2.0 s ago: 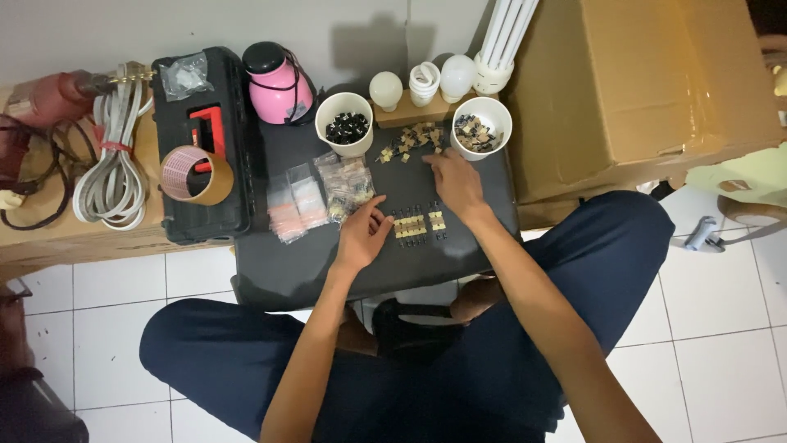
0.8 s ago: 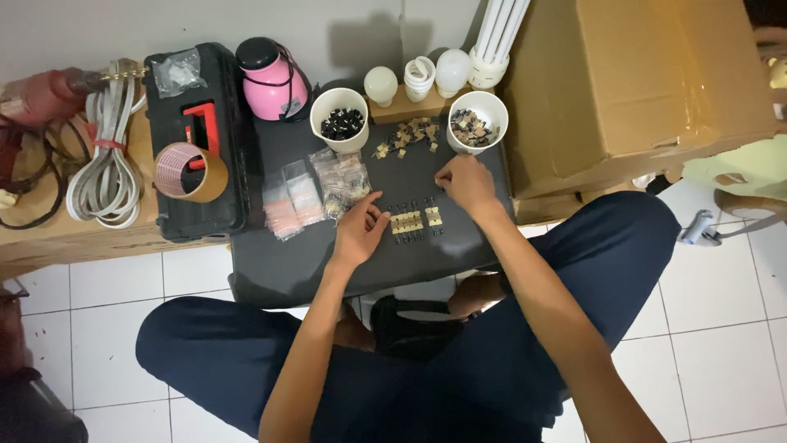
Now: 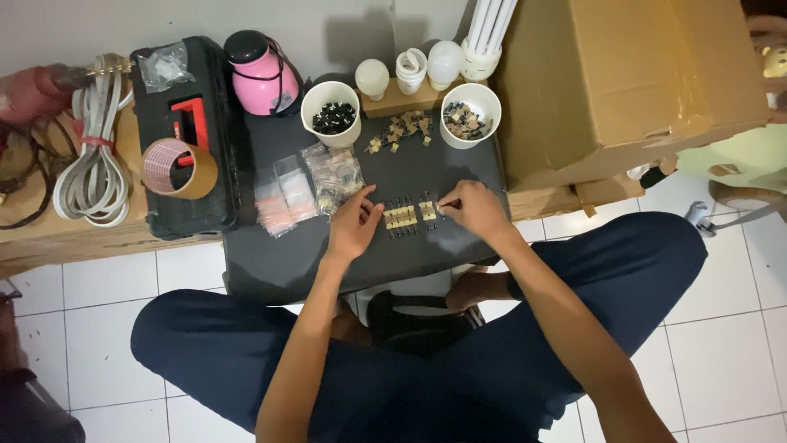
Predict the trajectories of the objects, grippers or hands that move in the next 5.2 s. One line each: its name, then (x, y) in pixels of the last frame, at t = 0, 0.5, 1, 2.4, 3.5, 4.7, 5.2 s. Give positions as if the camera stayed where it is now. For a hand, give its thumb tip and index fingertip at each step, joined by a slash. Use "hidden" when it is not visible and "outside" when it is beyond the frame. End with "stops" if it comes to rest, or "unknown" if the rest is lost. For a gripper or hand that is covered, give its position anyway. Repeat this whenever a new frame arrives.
right hand: (443, 209)/(439, 205) (444, 213)/(440, 210) (442, 214)/(440, 209) (420, 156)/(428, 142) (436, 193)/(434, 178) (405, 174)/(397, 154) (400, 169)/(396, 150)

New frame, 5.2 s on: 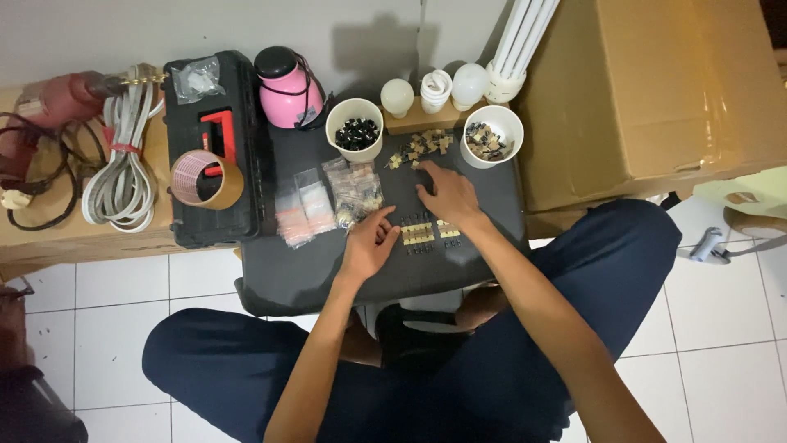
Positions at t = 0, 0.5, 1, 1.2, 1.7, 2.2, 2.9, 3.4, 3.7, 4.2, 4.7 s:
small tan circuit board with black leads: hidden (423, 167) (425, 165) (427, 164) (441, 170) (457, 183) (463, 202) (461, 225) stops
right hand: (420, 187)/(417, 167) (422, 182)/(422, 170) (429, 178)/(433, 163) (433, 176)/(434, 171) (446, 180)/(449, 169) (460, 184)/(462, 182) (467, 203)/(460, 201) (466, 228)/(461, 227) (468, 230)/(460, 228) (469, 228)/(460, 228) (447, 196)/(440, 190)

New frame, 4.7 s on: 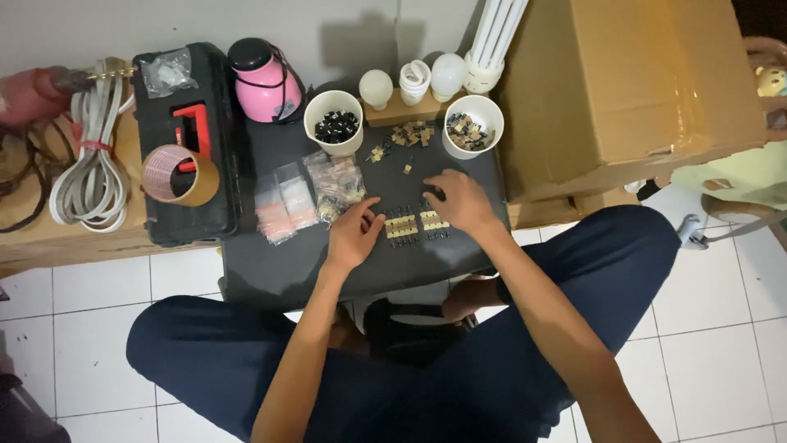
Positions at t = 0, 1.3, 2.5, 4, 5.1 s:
small tan circuit board with black leads: (407, 169) (445, 198) (442, 186) (418, 145) hidden
right hand: (429, 189)/(423, 182) (448, 191)/(444, 182) (440, 188)/(440, 181) (421, 142)/(415, 140) (423, 169)/(425, 165)

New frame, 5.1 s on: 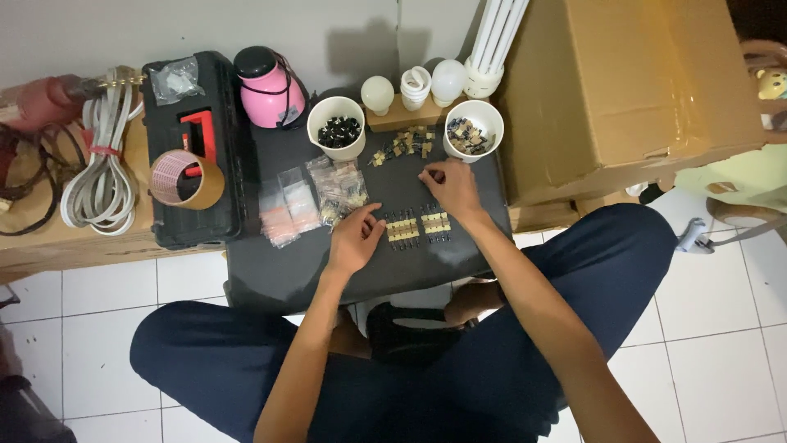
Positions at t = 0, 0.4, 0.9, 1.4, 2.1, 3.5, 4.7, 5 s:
small tan circuit board with black leads: (423, 176) (439, 181) (455, 213) (452, 223) stops
small tan circuit board with black leads: hidden hidden hidden hidden hidden (438, 182) (451, 204) (451, 203)
right hand: (424, 173)/(426, 169) (442, 180)/(437, 177) (457, 213)/(452, 211) (456, 225)/(450, 222) (431, 180)/(425, 166) (440, 185)/(441, 174) (451, 203)/(446, 191) (449, 208)/(447, 198)

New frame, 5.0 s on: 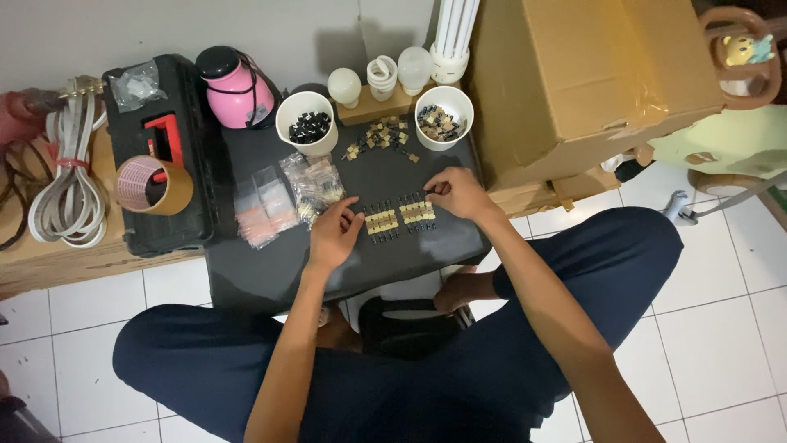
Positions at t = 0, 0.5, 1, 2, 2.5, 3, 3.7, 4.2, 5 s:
small tan circuit board with black leads: (413, 158) (413, 158) (413, 158) (404, 154) (407, 163) (436, 184) (441, 198) (442, 213) (442, 213)
right hand: (427, 198)/(424, 187) (424, 191)/(422, 184) (417, 166)/(414, 153) (404, 159)/(406, 155) (411, 162)/(406, 163) (439, 184)/(433, 182) (443, 198)/(436, 196) (442, 214)/(438, 208) (423, 184)/(419, 173)

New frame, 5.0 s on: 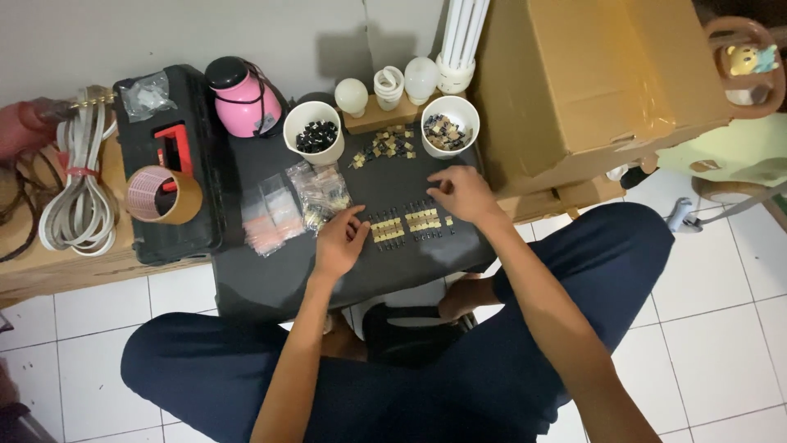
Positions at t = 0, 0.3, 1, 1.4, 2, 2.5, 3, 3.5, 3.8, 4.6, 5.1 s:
small tan circuit board with black leads: hidden hidden (409, 168) (408, 167) (426, 183) (444, 205) (446, 212) (446, 214) hidden hidden hidden
small tan circuit board with black leads: hidden hidden hidden hidden hidden hidden hidden hidden hidden (400, 157) (401, 175)
right hand: (430, 192)/(426, 181) (413, 176)/(410, 160) (411, 172)/(415, 171) (410, 166)/(404, 157) (429, 182)/(419, 172) (446, 203)/(440, 190) (448, 209)/(442, 194) (429, 192)/(427, 181) (405, 182)/(402, 161) (401, 157)/(401, 158) (419, 168)/(416, 167)

